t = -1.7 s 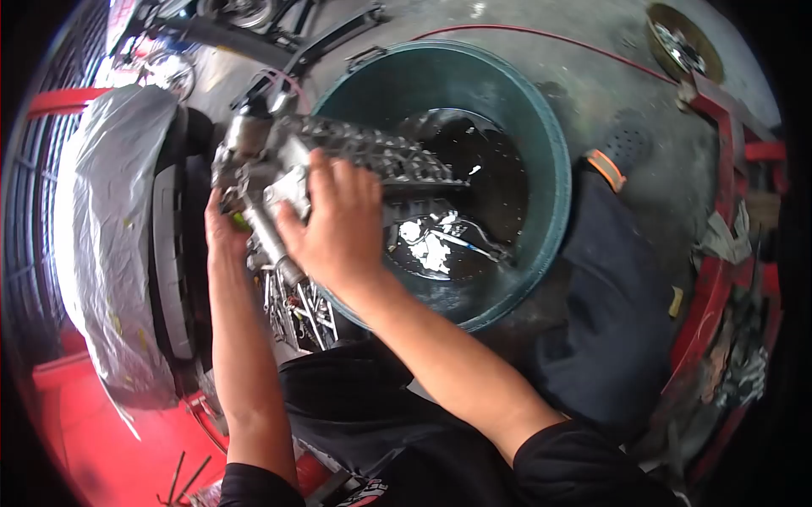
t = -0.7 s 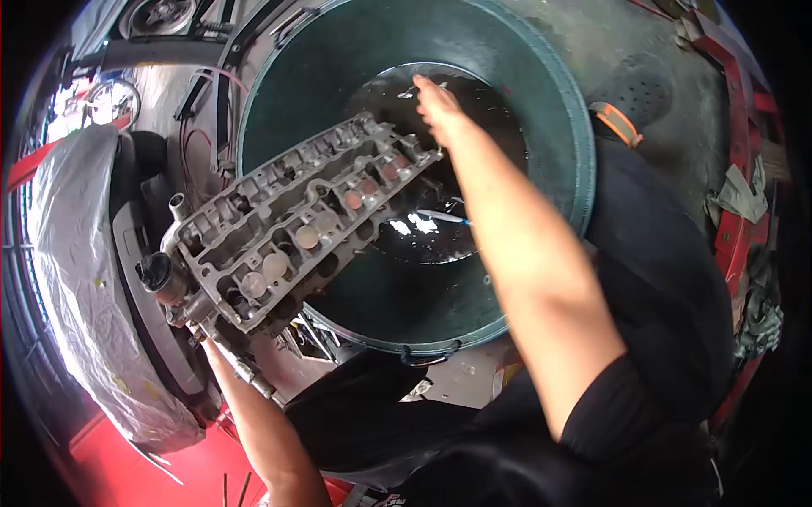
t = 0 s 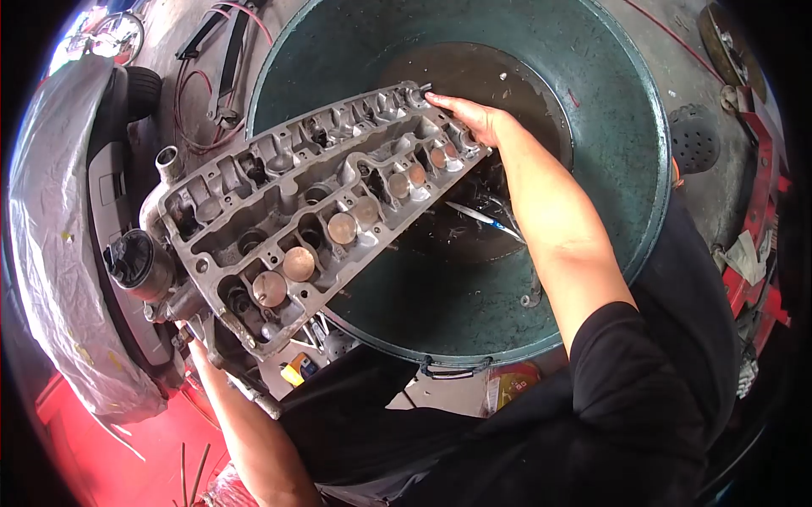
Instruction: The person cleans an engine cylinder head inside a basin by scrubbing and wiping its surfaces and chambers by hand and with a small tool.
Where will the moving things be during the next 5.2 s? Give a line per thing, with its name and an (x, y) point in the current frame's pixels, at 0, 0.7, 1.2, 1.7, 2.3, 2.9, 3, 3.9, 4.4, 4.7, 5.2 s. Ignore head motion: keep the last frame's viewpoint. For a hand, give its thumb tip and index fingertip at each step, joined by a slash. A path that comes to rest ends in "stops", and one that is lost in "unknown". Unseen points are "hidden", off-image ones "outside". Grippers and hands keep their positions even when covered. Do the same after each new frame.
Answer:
metal engine cylinder head: (311, 209) hidden hidden (319, 203) (316, 172) (327, 173) (335, 157) (328, 163) (353, 148) (359, 132) (344, 141)

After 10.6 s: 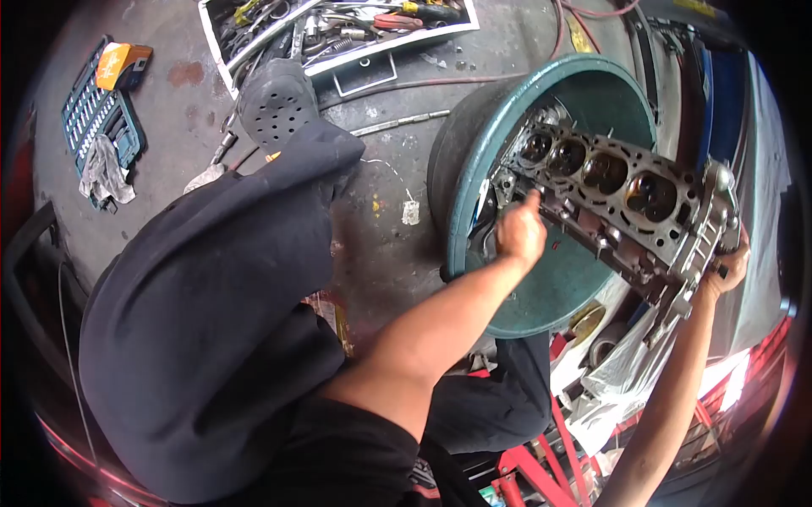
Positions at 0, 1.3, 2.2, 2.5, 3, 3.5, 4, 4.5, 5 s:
metal engine cylinder head: (622, 207) (623, 206) (638, 209) stops
left hand: (532, 210)/(533, 196) (525, 211)/(529, 197) (545, 170)/(545, 168) (549, 175)/(542, 177) (554, 174)/(549, 174) (550, 164)/(544, 167) (555, 177)/(550, 177) (547, 175)/(542, 172) (555, 170)/(548, 168)

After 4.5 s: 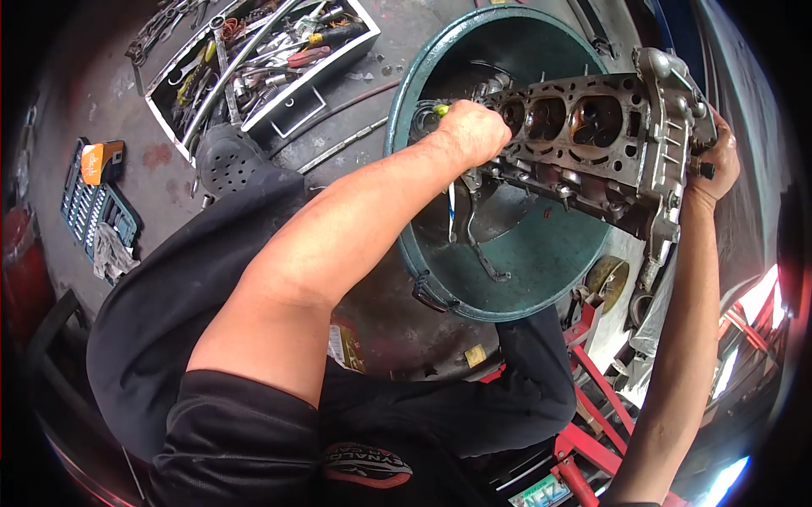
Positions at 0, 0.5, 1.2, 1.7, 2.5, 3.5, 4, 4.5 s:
metal engine cylinder head: (586, 142) (584, 141) (591, 141) (597, 139) (594, 130) (618, 142) (625, 143) (609, 141)
small brush with yellow-green handle: (444, 112) (437, 117) (459, 119) (486, 103) (453, 131) (548, 35) (560, 45) (544, 49)
left hand: (485, 144)/(481, 142) (490, 136)/(484, 136) (522, 150)/(516, 151) (533, 148)/(527, 148) (514, 154)/(508, 154) (609, 99)/(605, 99) (606, 104)/(614, 104) (622, 101)/(610, 97)
right hand: (713, 126)/(705, 107) (709, 126)/(706, 108) (722, 125)/(707, 106) (720, 125)/(706, 107) (725, 125)/(702, 106) (728, 125)/(704, 108) (733, 77)/(708, 75) (638, 27)/(641, 38)

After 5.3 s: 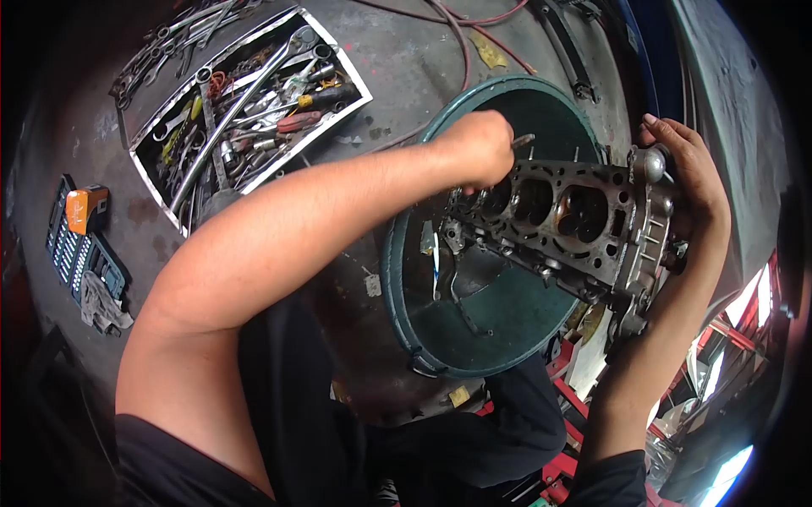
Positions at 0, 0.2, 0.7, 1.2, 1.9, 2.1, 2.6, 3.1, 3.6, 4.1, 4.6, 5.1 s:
metal engine cylinder head: (565, 228) (578, 223) (583, 227) (578, 226) (580, 225) (580, 221) (579, 225) (581, 227) (590, 229) (576, 227) stops
small brush with yellow-green handle: (518, 142) (511, 134) (493, 114) (475, 125) (510, 113) (529, 96) (527, 107) (513, 120) (508, 144) (509, 124) (510, 103) hidden
left hand: (502, 155)/(495, 159) (506, 172)/(510, 164) (524, 169)/(521, 161) (519, 163)/(520, 160) (562, 166)/(569, 160) (575, 161)/(570, 154) (567, 172)/(571, 167) (560, 172)/(577, 150) (561, 185)/(563, 169) (556, 177)/(562, 166) (569, 164)/(568, 157) (557, 161)/(569, 154)

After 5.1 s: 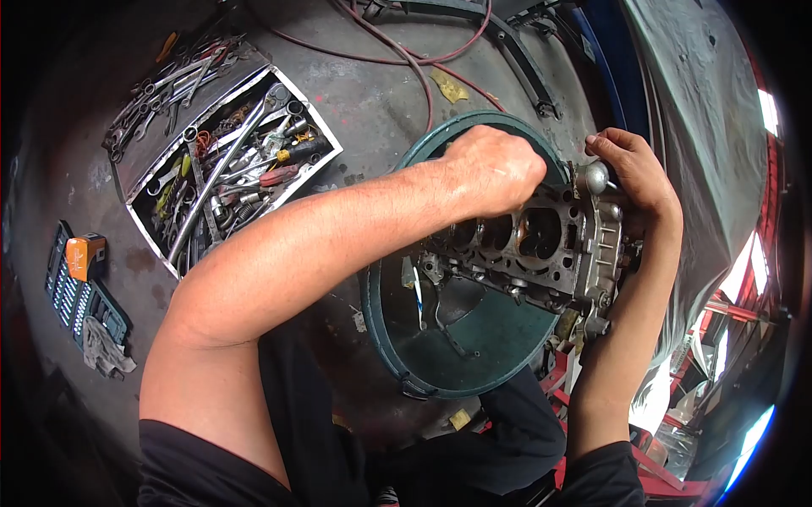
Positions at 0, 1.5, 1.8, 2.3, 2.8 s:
small brush with yellow-green handle: hidden (452, 148) (457, 152) (466, 161) hidden
left hand: (504, 191)/(517, 182) (502, 192)/(507, 180) (517, 199)/(510, 193) (525, 211)/(519, 204) (457, 151)/(453, 145)

